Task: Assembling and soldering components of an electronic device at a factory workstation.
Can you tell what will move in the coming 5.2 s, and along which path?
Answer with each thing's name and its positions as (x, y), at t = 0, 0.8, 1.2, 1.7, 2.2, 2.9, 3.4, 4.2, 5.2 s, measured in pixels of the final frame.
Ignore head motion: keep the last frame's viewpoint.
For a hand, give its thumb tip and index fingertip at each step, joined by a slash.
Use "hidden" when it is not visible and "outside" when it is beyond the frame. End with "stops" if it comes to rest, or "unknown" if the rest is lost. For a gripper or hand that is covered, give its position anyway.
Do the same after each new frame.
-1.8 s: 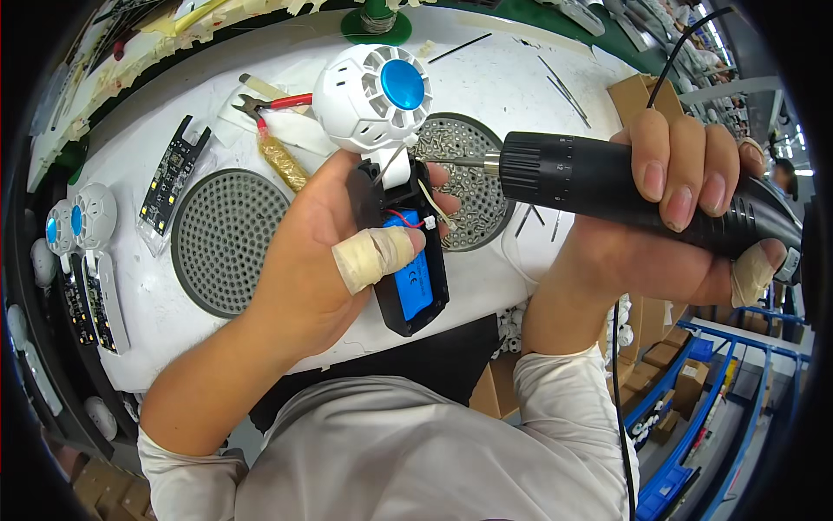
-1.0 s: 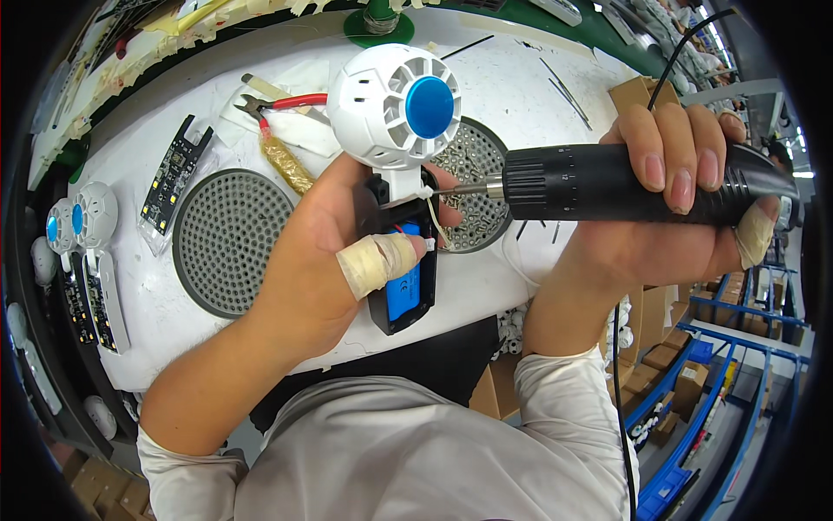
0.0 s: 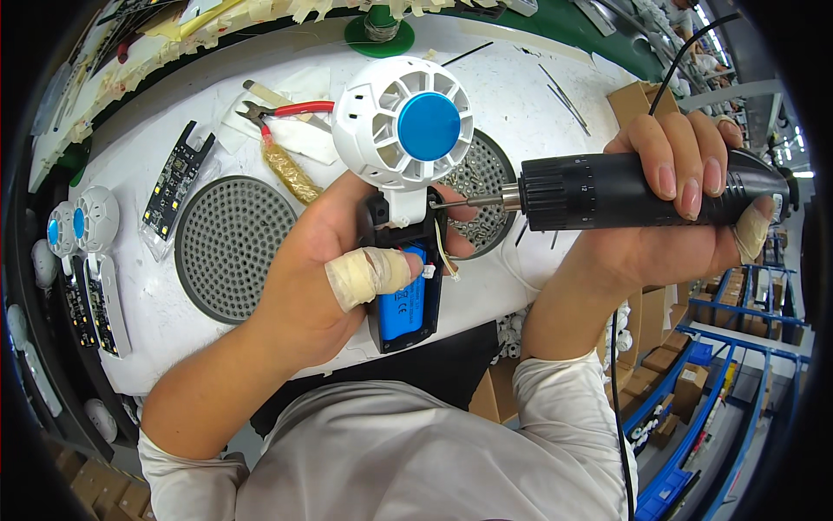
handheld fan with white head and black handle: (405, 206) (403, 207) (404, 205) (390, 201) (388, 201) (410, 216) (422, 219) (428, 226) (398, 224)
black electric screwdriver: (638, 190) (617, 239) (624, 227) (655, 155) (649, 141) (648, 204) (636, 203) (632, 242) (625, 101)
left hand: (421, 267)/(437, 180) (436, 261)/(424, 172) (433, 260)/(425, 168) (410, 245)/(408, 154) (416, 241)/(408, 159) (423, 255)/(439, 172) (441, 272)/(448, 170) (462, 295)/(441, 184) (360, 334)/(462, 173)
right hand: (770, 236)/(737, 143) (730, 362)/(741, 230) (748, 355)/(752, 215) (728, 166)/(685, 89) (699, 130)/(658, 70) (770, 247)/(752, 167) (768, 252)/(746, 165) (758, 337)/(751, 223) (701, 91)/(662, 75)

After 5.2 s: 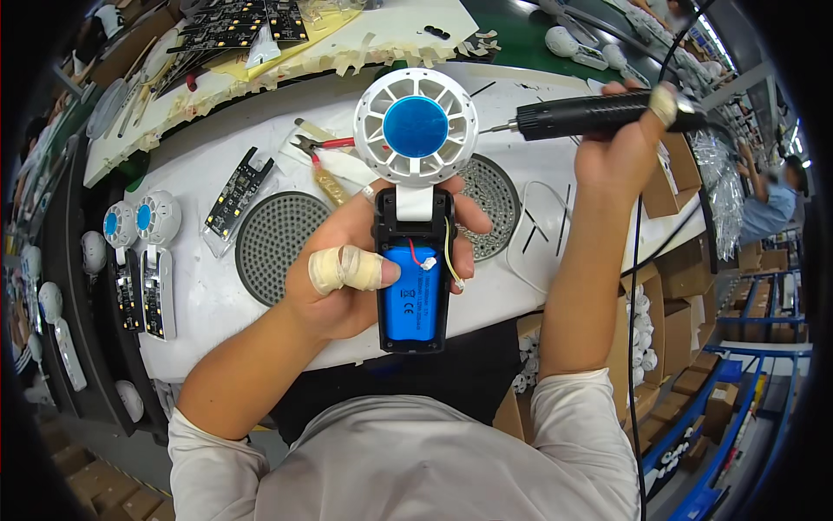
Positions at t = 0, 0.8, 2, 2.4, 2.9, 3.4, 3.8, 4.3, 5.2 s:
handheld fan with white head and black handle: (415, 211) (389, 226) (426, 233) (422, 224) (255, 296) (213, 300) (225, 299) (228, 285) (222, 299)
black electric screwdriver: (599, 115) (560, 105) (569, 120) (552, 134) stops
black LED circuit board: (238, 193) (238, 193) (238, 193) (238, 193) (238, 193) (238, 193) (238, 193) (280, 161) (196, 332)
clear plastic cover: (234, 208) (234, 208) (234, 208) (234, 208) (234, 208) (234, 208) (234, 208) (262, 161) (243, 173)
left hand: (387, 278)/(461, 181) (361, 284)/(453, 186) (430, 253)/(460, 197) (432, 243)/(442, 192) (266, 295)/(262, 261) (228, 308)/(206, 282) (245, 327)/(214, 290) (248, 313)/(214, 276) (193, 350)/(183, 309)
right hand: (667, 90)/(636, 86) (595, 75)/(583, 86) (579, 124)/(563, 133) (540, 218)/(544, 191) (475, 271)/(485, 254) (222, 319)/(204, 294) (250, 222)/(238, 206) (289, 144)/(294, 132) (205, 276)/(200, 263)

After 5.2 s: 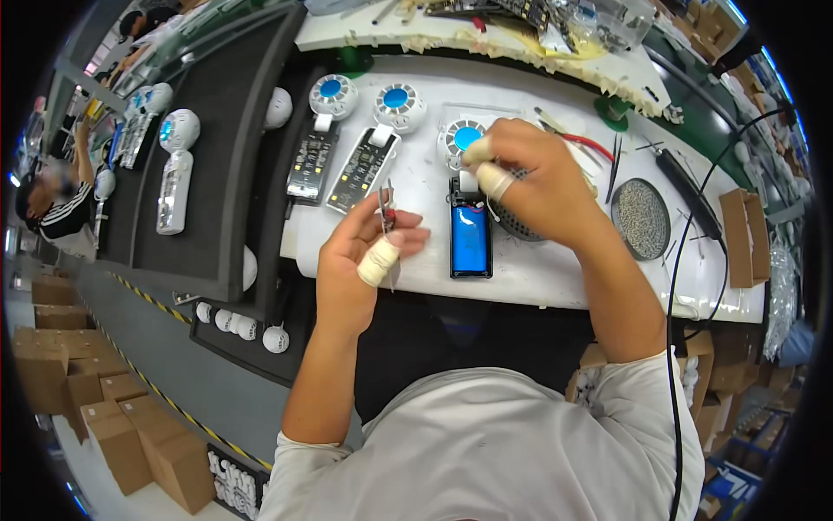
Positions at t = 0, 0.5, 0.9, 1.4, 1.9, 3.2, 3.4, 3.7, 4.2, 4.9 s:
black LED circuit board: (388, 228) (418, 206) (409, 205) (413, 205) (414, 202) (422, 195) (426, 197) (421, 207) (422, 203) (430, 204)
left hand: (409, 236)/(399, 198) (421, 203)/(419, 173) (412, 206)/(409, 173) (421, 228)/(409, 183) (425, 229)/(409, 185) (428, 215)/(429, 170) (430, 216)/(435, 172) (424, 214)/(438, 181) (422, 210)/(432, 176) (428, 219)/(441, 182)
right hand: (480, 174)/(477, 161) (452, 190)/(450, 175) (445, 200)/(442, 186) (447, 204)/(450, 201) (447, 202)/(452, 197) (458, 191)/(445, 196) (458, 194)/(444, 197) (457, 203)/(447, 207) (462, 189)/(454, 198) (459, 186)/(459, 201)

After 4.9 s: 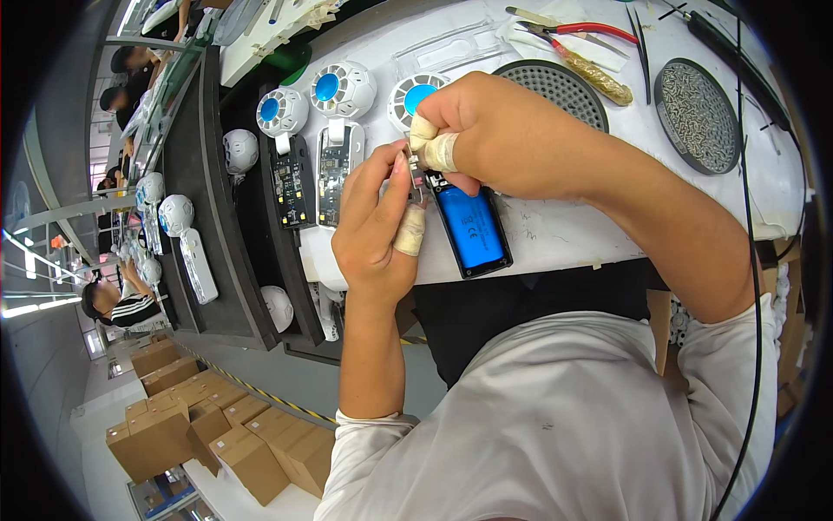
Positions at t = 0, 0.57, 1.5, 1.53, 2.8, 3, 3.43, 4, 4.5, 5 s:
black LED circuit board: (414, 185) (412, 192) (397, 193) (395, 192) (403, 190) (411, 189) (407, 177) (412, 182) (412, 176) (417, 176)
left hand: (423, 200)/(411, 158) (433, 211)/(404, 162) (405, 210)/(392, 165) (405, 209)/(392, 165) (412, 203)/(398, 159) (419, 205)/(397, 161) (422, 200)/(392, 158) (424, 199)/(389, 151) (438, 201)/(400, 150) (437, 203)/(400, 150)
right hand: (435, 154)/(441, 172) (498, 160)/(491, 154) (455, 166)/(444, 158) (456, 168)/(444, 159) (457, 159)/(455, 147) (443, 151)/(445, 142) (428, 152)/(432, 137) (426, 149)/(429, 136) (429, 155)/(433, 136) (439, 140)/(443, 127)

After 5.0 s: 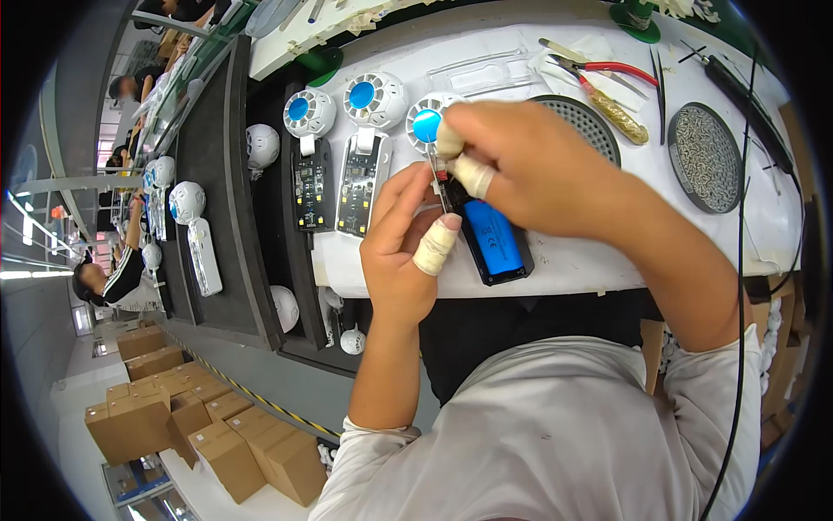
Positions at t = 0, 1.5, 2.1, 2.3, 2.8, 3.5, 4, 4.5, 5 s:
handheld fan with white head and black handle: (465, 193) (465, 193) (465, 193) (465, 193) (465, 193) (439, 198) (339, 250) (383, 308) (415, 360)
black LED circuit board: (441, 193) (427, 196) (436, 197) (443, 198) (448, 199) (420, 230) (422, 278) (451, 322) (487, 378)
left hand: (458, 221)/(427, 166) (436, 218)/(418, 171) (446, 223)/(428, 177) (458, 223)/(450, 176) (464, 229)/(438, 175) (381, 189)/(442, 167) (385, 248)/(367, 180) (394, 328)/(379, 208) (444, 370)/(400, 251)
right hand: (468, 161)/(473, 149) (461, 178)/(469, 183) (468, 178)/(470, 176) (472, 179)/(479, 179) (474, 160)/(491, 161) (448, 188)/(457, 196) (448, 270)/(447, 250) (480, 308)/(472, 294) (519, 371)/(513, 351)

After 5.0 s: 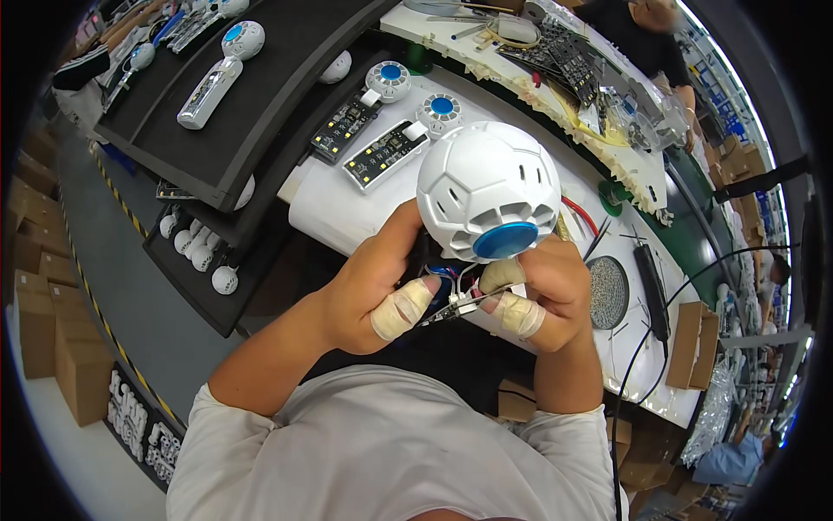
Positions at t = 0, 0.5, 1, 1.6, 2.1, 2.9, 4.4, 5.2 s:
handheld fan with white head and black handle: (462, 247) (457, 252) (459, 253) (459, 244) (427, 190) (396, 188) (426, 182) (567, 164)
black LED circuit board: (458, 307) (457, 300) (461, 283) (448, 288) (430, 246) (417, 238) (427, 233) (550, 205)
left hand: (432, 287)/(455, 196) (430, 292)/(448, 195) (444, 303)/(451, 203) (442, 283)/(453, 210) (424, 215)/(433, 158) (423, 197)/(422, 163) (421, 166)/(444, 151) (548, 112)/(590, 173)
right hand: (489, 306)/(489, 291) (482, 299)/(484, 287) (475, 293)/(489, 280) (469, 263)/(469, 222) (433, 241)/(426, 210) (397, 283)/(413, 298) (427, 248)/(419, 217) (538, 221)/(541, 188)

